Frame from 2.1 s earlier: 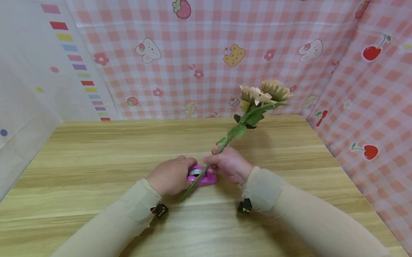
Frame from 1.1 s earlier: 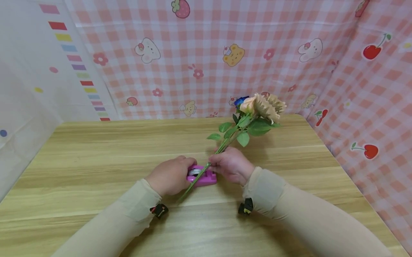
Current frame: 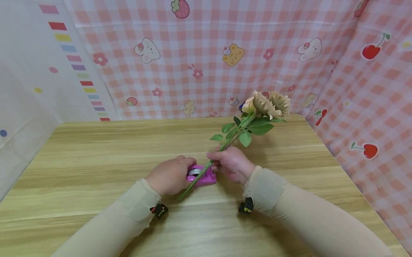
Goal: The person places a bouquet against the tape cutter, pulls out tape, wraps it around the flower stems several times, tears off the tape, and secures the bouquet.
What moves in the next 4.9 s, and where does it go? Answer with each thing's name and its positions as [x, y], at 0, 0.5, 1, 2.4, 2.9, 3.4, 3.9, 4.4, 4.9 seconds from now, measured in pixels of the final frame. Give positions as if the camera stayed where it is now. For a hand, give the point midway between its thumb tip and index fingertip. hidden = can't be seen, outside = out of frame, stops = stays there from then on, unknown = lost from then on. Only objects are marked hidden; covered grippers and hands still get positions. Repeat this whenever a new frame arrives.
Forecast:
artificial flower bouquet: [242, 127] [244, 126] [246, 127] [250, 130] [249, 131] [243, 132] stops

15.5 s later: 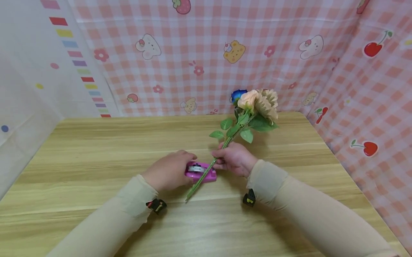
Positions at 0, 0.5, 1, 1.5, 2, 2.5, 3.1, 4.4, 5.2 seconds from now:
artificial flower bouquet: [240, 125] [238, 124] [237, 126] [236, 123] [240, 127] [243, 130] [243, 127] [251, 129] [258, 128]

